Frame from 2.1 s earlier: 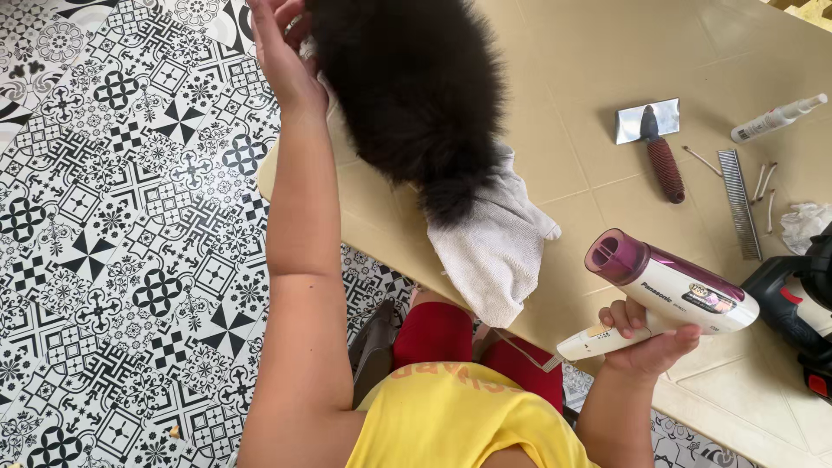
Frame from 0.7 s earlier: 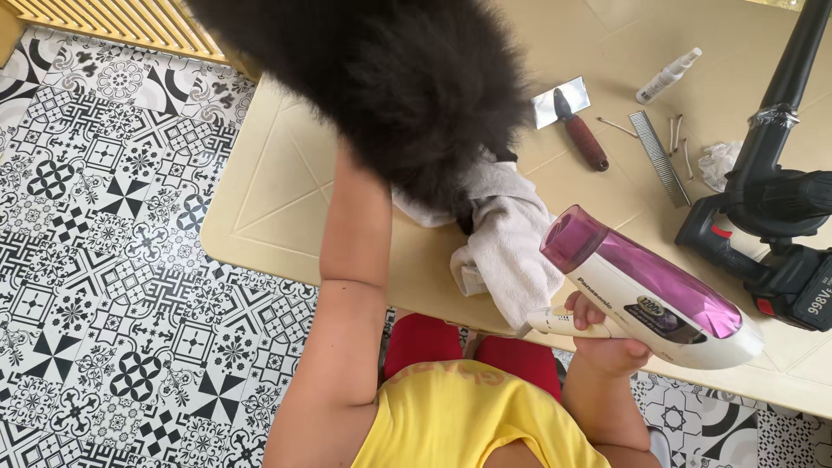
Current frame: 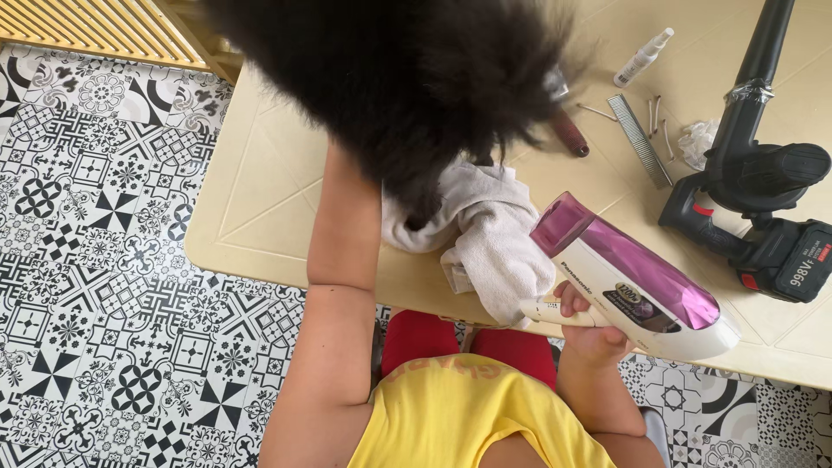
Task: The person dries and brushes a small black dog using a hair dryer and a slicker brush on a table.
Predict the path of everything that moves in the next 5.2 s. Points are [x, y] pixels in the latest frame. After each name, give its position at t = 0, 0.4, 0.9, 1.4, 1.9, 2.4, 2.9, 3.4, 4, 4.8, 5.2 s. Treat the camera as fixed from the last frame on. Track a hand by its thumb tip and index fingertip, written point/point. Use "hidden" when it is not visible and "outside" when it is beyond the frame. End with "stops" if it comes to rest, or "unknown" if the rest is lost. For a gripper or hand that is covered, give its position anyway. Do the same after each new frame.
white and purple hair dryer: [632, 286] [664, 287] [744, 342] [716, 337] [714, 219] [639, 219] [624, 212] stops
slicker brush with red handle: [563, 120] [563, 120] [563, 120] [563, 120] [563, 120] [563, 120] [563, 120] [563, 120] [739, 65] [578, 220] [532, 265]
fluffy black dog: [390, 72] [400, 77] [383, 73] [393, 89] [297, 98] [323, 90] [336, 101] [361, 122] [482, 211] [453, 189] [448, 169]
left hand: [361, 43]/[372, 23] [369, 43]/[376, 22] [375, 49]/[376, 25] [389, 118]/[385, 93] [264, 47]/[279, 37] [290, 32]/[307, 25] [307, 34]/[326, 25] [300, 60]/[323, 41] [414, 286]/[381, 194] [448, 210]/[416, 186] [479, 205]/[453, 161]
right hand: [617, 342]/[595, 285] [675, 351]/[638, 277] [748, 409]/[712, 332] [723, 395]/[694, 301] [711, 243]/[691, 221] [657, 238]/[632, 233] [602, 256]/[647, 229] [580, 144]/[606, 116] [705, 122]/[720, 89] [534, 270]/[529, 245] [485, 278]/[485, 252]

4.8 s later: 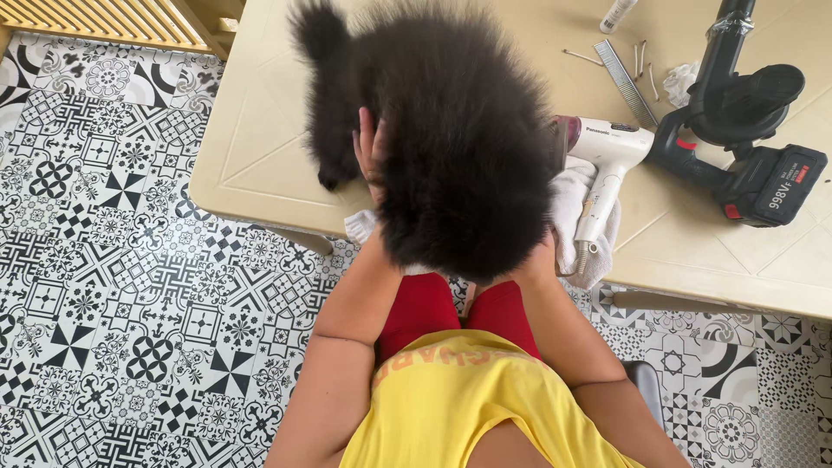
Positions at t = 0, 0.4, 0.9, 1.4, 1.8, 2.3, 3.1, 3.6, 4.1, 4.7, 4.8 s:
slicker brush with red handle: [565, 146] [518, 204] hidden hidden hidden [484, 155] [433, 153] [433, 145] [443, 131] [427, 140] [410, 174]
fluffy black dog: [442, 130] [432, 93] [422, 58] [384, 64] [377, 55] [388, 43] [425, 30] [424, 26] [412, 24] [380, 37] [374, 38]
left hand: [436, 145]/[404, 114] [463, 131]/[436, 82] [429, 101]/[395, 48] [372, 101]/[335, 59] [358, 97]/[323, 57] [352, 44]/outside [365, 35]/outside [336, 38]/outside [347, 58]/[322, 20] [332, 69]/[313, 37] [319, 69]/[301, 37]
right hand: [522, 216]/[517, 194] [473, 215]/[472, 186] [439, 161]/[434, 135] [443, 183]/[449, 174] [442, 161]/[461, 144] [456, 183]/[481, 165] [432, 179]/[454, 166] [427, 175]/[450, 164] [430, 156]/[451, 148] [416, 168]/[432, 168] [419, 200]/[434, 198]

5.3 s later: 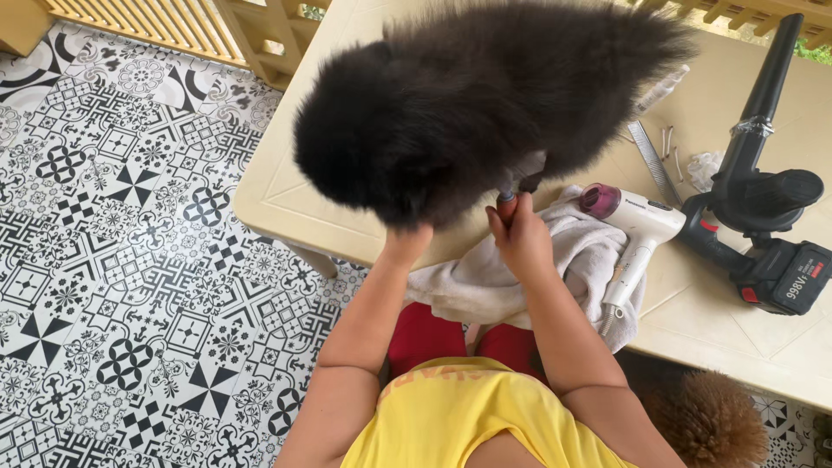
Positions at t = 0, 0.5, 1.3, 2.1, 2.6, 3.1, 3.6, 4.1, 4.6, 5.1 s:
slicker brush with red handle: [510, 189] [559, 223] [558, 176] [764, 56] [734, 69] [661, 101] [538, 143] [538, 142] [551, 128] [558, 138]
fluffy black dog: [474, 110] [418, 134] [468, 159] [530, 73] outside outside [503, 7] [505, 19] [520, 20] [506, 32]
left hand: [421, 180]/[409, 149] [360, 156]/[346, 125] [387, 165]/[381, 128] [470, 112]/[480, 82] [593, 150]/[597, 75] [559, 54]/[556, 11] [501, 28]/outside [502, 18]/outside outside [513, 19]/outside
right hand: [489, 207]/[515, 205] [512, 248]/[530, 229] [494, 194]/[511, 162] [633, 115]/[658, 74] [642, 95]/[660, 58] [611, 124]/[636, 109] [529, 172]/[561, 148] [529, 168]/[556, 146] [540, 159]/[571, 133] [541, 165]/[575, 143]

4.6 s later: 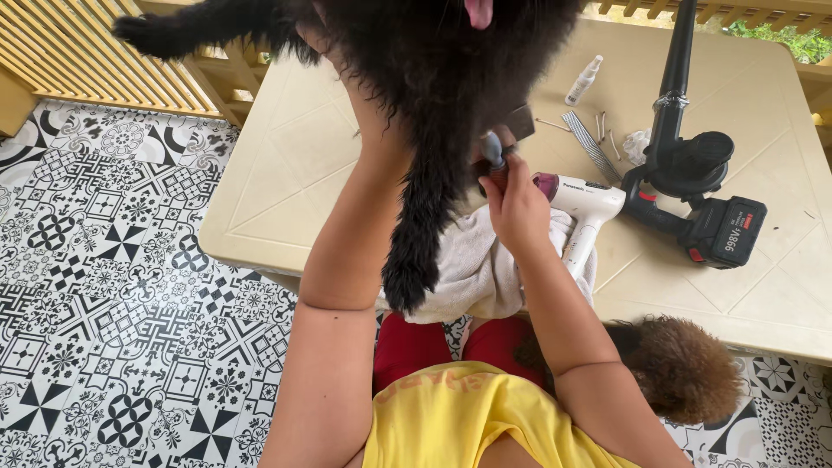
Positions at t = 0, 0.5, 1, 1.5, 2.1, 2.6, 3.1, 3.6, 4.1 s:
slicker brush with red handle: [494, 149] [501, 159] [534, 140] [556, 136] [487, 217] [453, 206] [499, 193] [568, 174] [531, 184]
fluffy black dog: [435, 58] [426, 70] [390, 81] [371, 85] [364, 92] [326, 90] [372, 122] [363, 143] [364, 143]
left hand: [414, 41]/[330, 8] [428, 58]/[358, 8] [402, 57]/[342, 7] [391, 57]/[339, 13] [358, 59]/[317, 22] [315, 68]/[290, 35] [300, 67]/[290, 45] [323, 103]/[318, 88] [460, 277]/[385, 193]
right hand: [489, 179]/[513, 153] [489, 186]/[517, 162] [500, 168]/[527, 146] [508, 171]/[538, 143] [496, 235]/[507, 220] [467, 222]/[472, 209] [511, 201]/[517, 183] [532, 210]/[539, 177] [517, 210]/[515, 182]

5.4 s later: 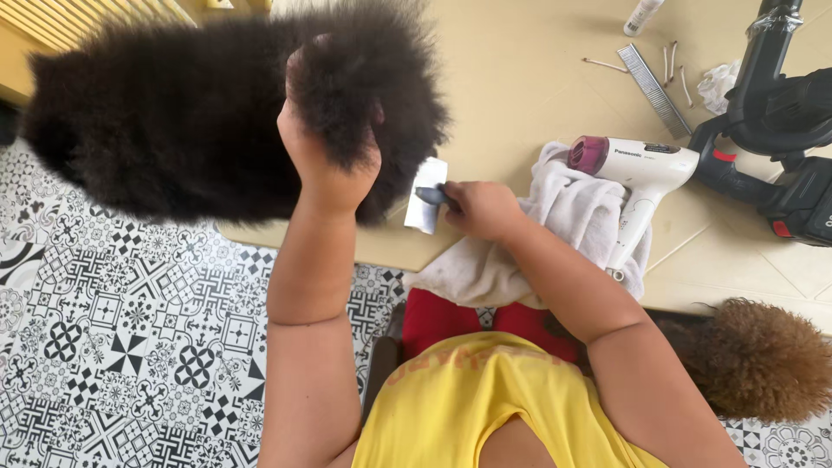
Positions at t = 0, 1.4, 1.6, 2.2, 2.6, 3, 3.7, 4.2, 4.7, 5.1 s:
slicker brush with red handle: [432, 196] [442, 115] [435, 162] [408, 175] [394, 158] [432, 145] [404, 208] [399, 215] [418, 217] [456, 131]
fluffy black dog: [234, 124] [228, 126] [224, 132] [224, 123] [224, 113] [213, 124] [205, 124] [188, 124] [182, 130] [213, 134]
left hand: [332, 89]/[330, 52] [301, 144]/[332, 101] [380, 143]/[349, 101] [371, 118]/[354, 79] [378, 91]/[377, 83] [377, 65]/[388, 51] [368, 63]/[388, 44] [373, 61]/[392, 50] [371, 75]/[388, 67] [452, 156]/[415, 114]
right hand: [449, 203]/[449, 188] [445, 135]/[443, 128] [447, 163]/[437, 152] [419, 196]/[427, 179] [414, 193]/[422, 174] [424, 193]/[441, 168] [416, 231]/[427, 217] [406, 231]/[418, 215] [434, 233]/[441, 219] [423, 168]/[430, 116]

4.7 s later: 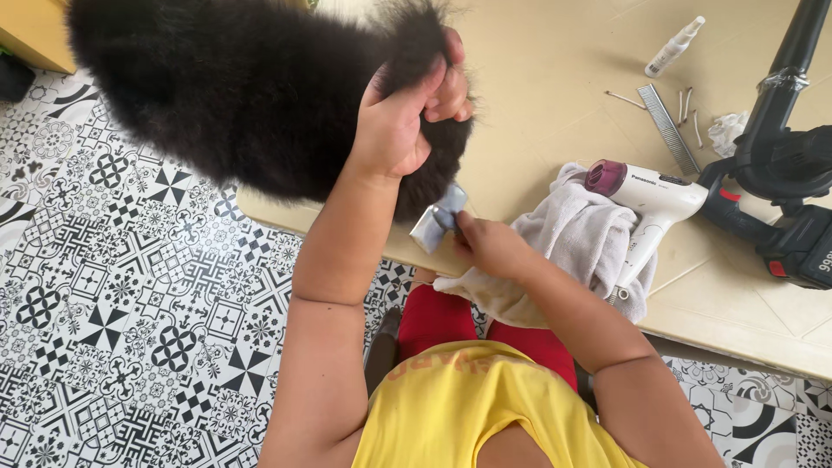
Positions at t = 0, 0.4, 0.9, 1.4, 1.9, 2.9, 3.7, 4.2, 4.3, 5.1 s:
slicker brush with red handle: [443, 218] [504, 138] [584, 172] [491, 166] [505, 239] [468, 268] [497, 268] [432, 228] [437, 244] [444, 266]
fluffy black dog: [260, 97] [280, 107] [276, 127] [281, 131] [273, 147] [317, 166] [339, 174] [370, 171] [379, 170] [353, 167]
left hand: [438, 72]/[454, 67] [490, 163]/[465, 117] [471, 220]/[443, 197] [426, 178]/[442, 166] [430, 190]/[450, 165] [460, 199]/[477, 178] [488, 241]/[506, 231] [396, 216]/[398, 194] [402, 213]/[408, 189] [360, 231]/[356, 219]
right hand: [457, 236]/[466, 224] [466, 169]/[482, 120] [518, 198]/[542, 191] [477, 199]/[495, 163] [504, 261]/[512, 235] [479, 298]/[478, 274] [512, 289]/[513, 260] [436, 262]/[425, 233] [441, 283]/[431, 256] [459, 285]/[451, 253]

